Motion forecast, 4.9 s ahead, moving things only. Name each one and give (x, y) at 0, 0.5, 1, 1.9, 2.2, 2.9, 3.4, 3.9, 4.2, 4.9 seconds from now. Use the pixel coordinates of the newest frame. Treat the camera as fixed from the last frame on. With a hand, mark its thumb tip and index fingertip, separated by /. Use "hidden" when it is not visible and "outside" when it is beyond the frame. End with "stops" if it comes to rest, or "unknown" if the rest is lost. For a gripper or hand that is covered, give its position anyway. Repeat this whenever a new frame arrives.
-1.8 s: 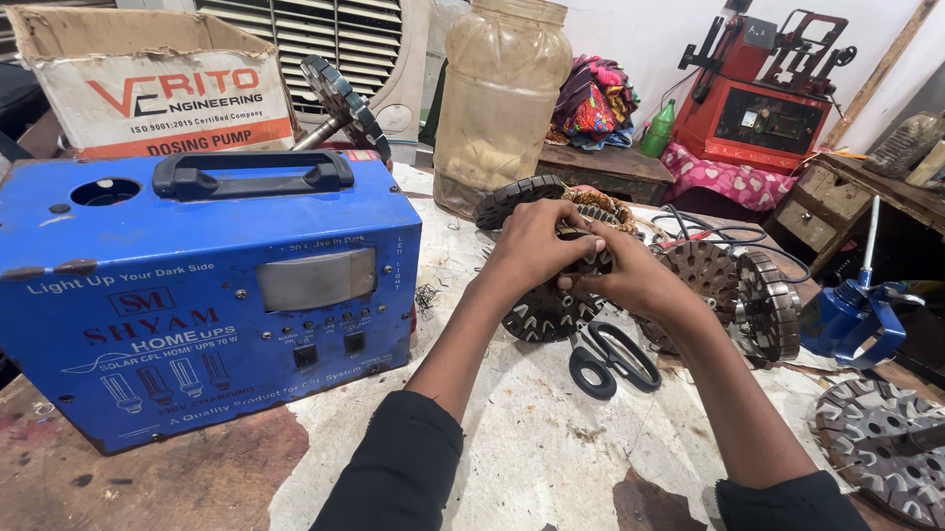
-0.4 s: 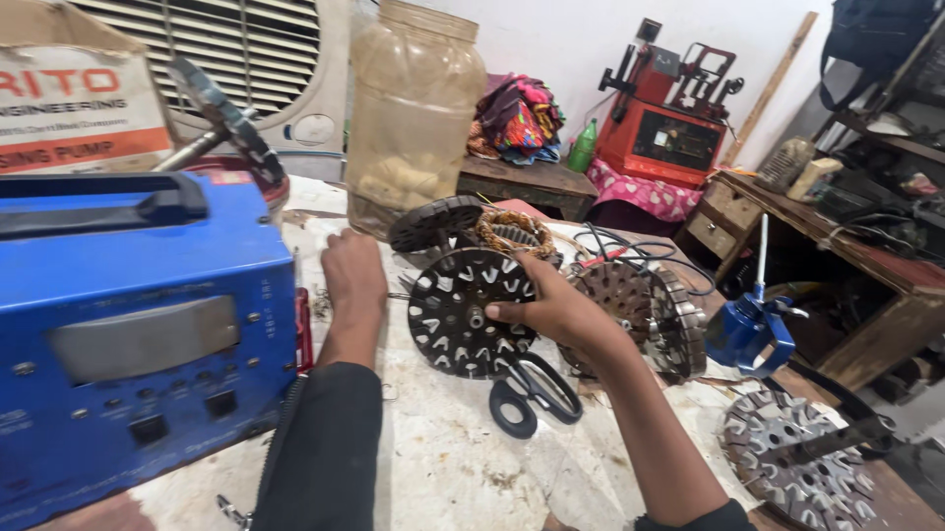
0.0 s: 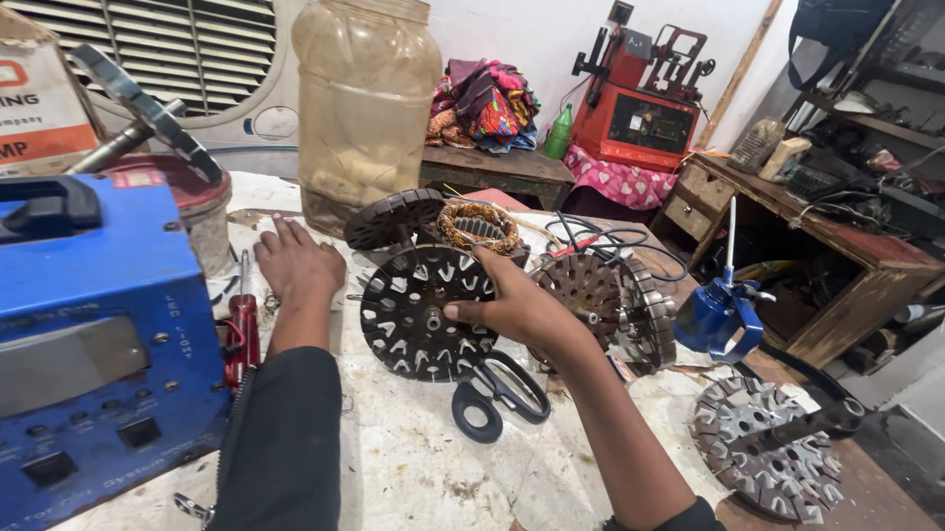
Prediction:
small white insulation paper piece: hidden hidden hidden (452, 230) (452, 239) (449, 247) (455, 237) (463, 237) (435, 264) (442, 259)
left hand: (328, 234)/(285, 202) (314, 244)/(309, 233) (329, 240)/(325, 237) (449, 231)/(455, 213) (447, 235)/(455, 218) (448, 233)/(449, 224) (444, 233)/(443, 221) (430, 258)/(414, 255) (427, 235)/(419, 243) (433, 224)/(440, 240)
right hand: (446, 314)/(463, 254) (444, 310)/(460, 249) (449, 303)/(467, 235) (455, 245)/(460, 218) (452, 258)/(454, 230) (449, 259)/(454, 233) (466, 251)/(464, 234) (475, 242)/(469, 233) (451, 263)/(443, 252) (457, 262)/(451, 249)

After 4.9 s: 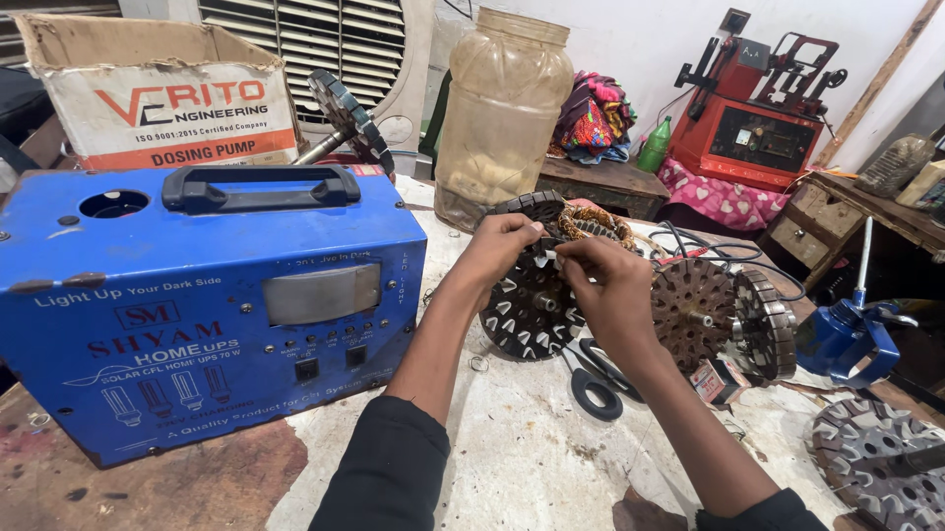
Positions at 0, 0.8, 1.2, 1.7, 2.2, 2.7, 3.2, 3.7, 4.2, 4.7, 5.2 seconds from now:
left hand: (541, 225)/(545, 241) (544, 231)/(542, 246) (549, 232)/(547, 247) (556, 233)/(552, 247) (568, 235)/(568, 250) (570, 236)/(568, 250) (576, 234)/(574, 247) (557, 262)/(571, 249) (557, 259)/(567, 251) (557, 259)/(560, 248) (558, 261)/(557, 247)
right hand: (566, 261)/(561, 248) (562, 259)/(556, 255) (562, 269)/(556, 252) (570, 286)/(558, 263) (575, 277)/(570, 260) (565, 278)/(571, 266) (571, 272)/(577, 262) (574, 266)/(576, 257) (576, 271)/(571, 259) (569, 272)/(566, 257) (569, 268)/(562, 254)

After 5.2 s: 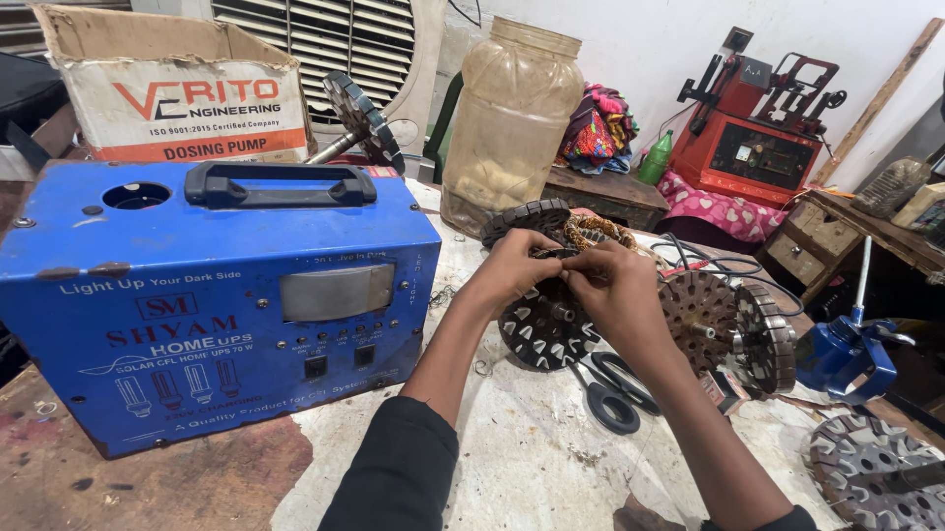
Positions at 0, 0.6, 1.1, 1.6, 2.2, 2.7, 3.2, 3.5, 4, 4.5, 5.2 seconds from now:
left hand: (560, 269)/(559, 255) (572, 260)/(564, 262) (567, 269)/(560, 261) (552, 238)/(556, 265) (559, 264)/(550, 269) (559, 263)/(547, 267) (560, 265)/(547, 271) (557, 258)/(544, 259) (551, 260)/(548, 261) (557, 255)/(550, 263) (556, 264)/(542, 261)
right hand: (571, 276)/(565, 262) (564, 297)/(585, 234) (548, 298)/(564, 251) (545, 297)/(559, 257) stops

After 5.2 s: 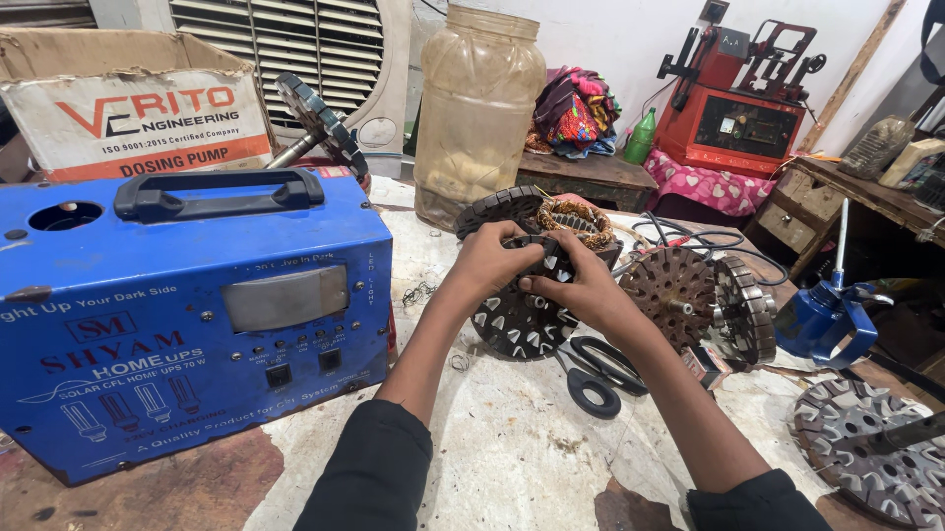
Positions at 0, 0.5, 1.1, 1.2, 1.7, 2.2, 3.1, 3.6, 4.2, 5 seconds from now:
left hand: (537, 252)/(524, 249) (542, 253)/(528, 251) (542, 257)/(509, 248) (541, 260)/(512, 253) (543, 244)/(525, 247) (541, 254)/(526, 246) (541, 253)/(523, 248) (542, 270)/(522, 250) (539, 258)/(525, 239) (535, 273)/(520, 251)

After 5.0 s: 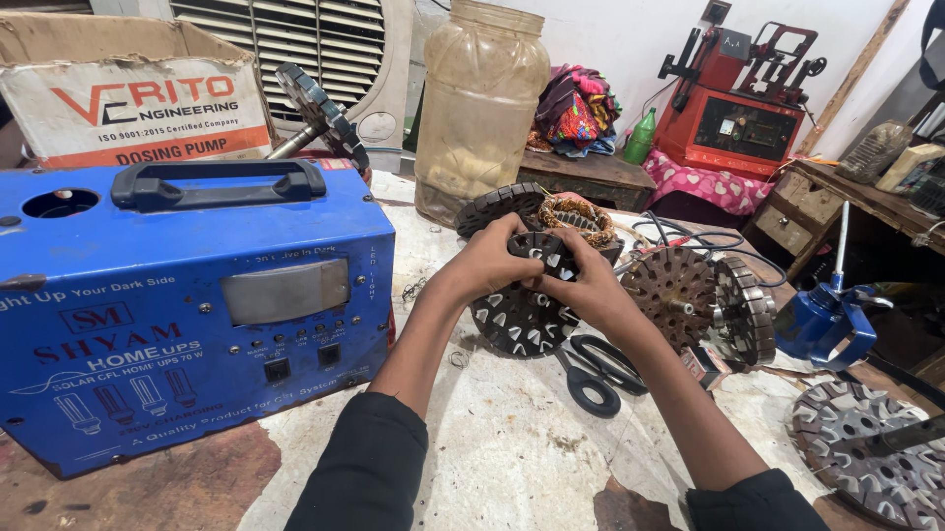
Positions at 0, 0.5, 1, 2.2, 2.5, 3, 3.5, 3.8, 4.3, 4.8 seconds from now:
left hand: (535, 271)/(520, 249) (539, 255)/(524, 245) (539, 247)/(528, 244) (438, 279)/(441, 275) (432, 274)/(438, 268) (509, 208)/(509, 200) (437, 270)/(441, 241) (444, 278)/(444, 276) (452, 285)/(458, 277) (477, 264)/(425, 236)
right hand: (527, 284)/(542, 236) (525, 284)/(545, 233) (527, 283)/(547, 232) (554, 242)/(566, 252) (554, 242)/(568, 256) (572, 236)/(578, 227) (570, 243)/(568, 248) stops

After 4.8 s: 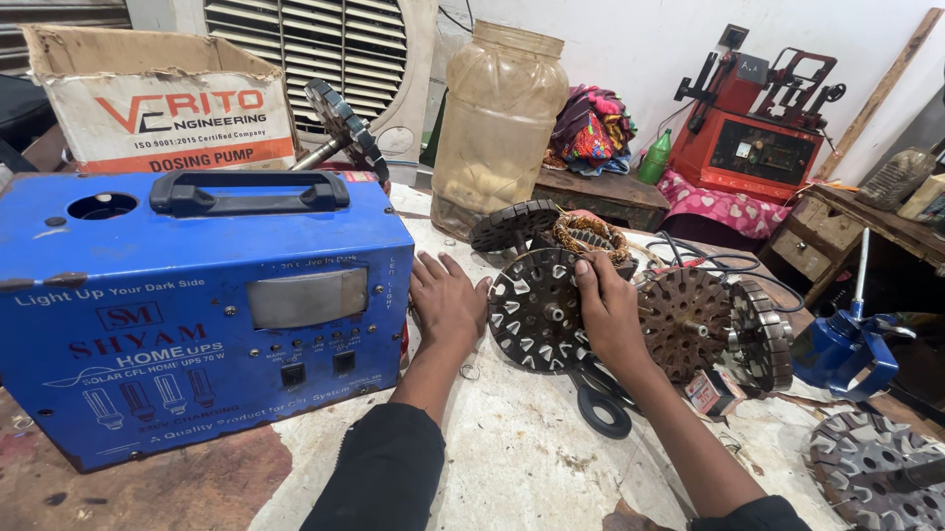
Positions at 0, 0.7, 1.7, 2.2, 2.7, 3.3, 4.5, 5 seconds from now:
dark slotted stator disc with white inserts: (545, 310) (546, 311) (526, 328) (524, 337) (523, 344) (531, 337) (547, 320) (547, 320)
small white insulation paper piece: hidden hidden hidden hidden hidden hidden (584, 236) (573, 258)
left hand: (489, 278)/(438, 248) (480, 275)/(431, 261) (417, 224)/(405, 230) (398, 207)/(382, 174) (395, 206)/(377, 173) (404, 214)/(405, 218) (571, 231)/(579, 223) (571, 244)/(578, 225)
right hand: (581, 260)/(582, 269) (583, 263)/(586, 272) (564, 290)/(563, 286) (563, 305)/(562, 300) (564, 311)/(561, 306) (574, 302)/(570, 298) (585, 266)/(604, 228) (586, 250)/(595, 228)

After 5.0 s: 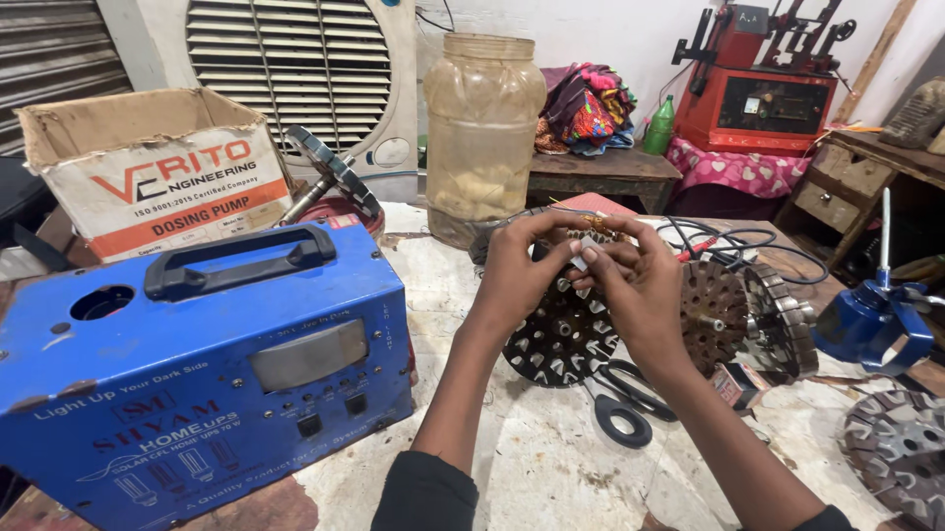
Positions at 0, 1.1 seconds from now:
left hand: (575, 245)/(580, 224) (531, 265)/(528, 285)
right hand: (591, 249)/(598, 224) (566, 282)/(565, 274)

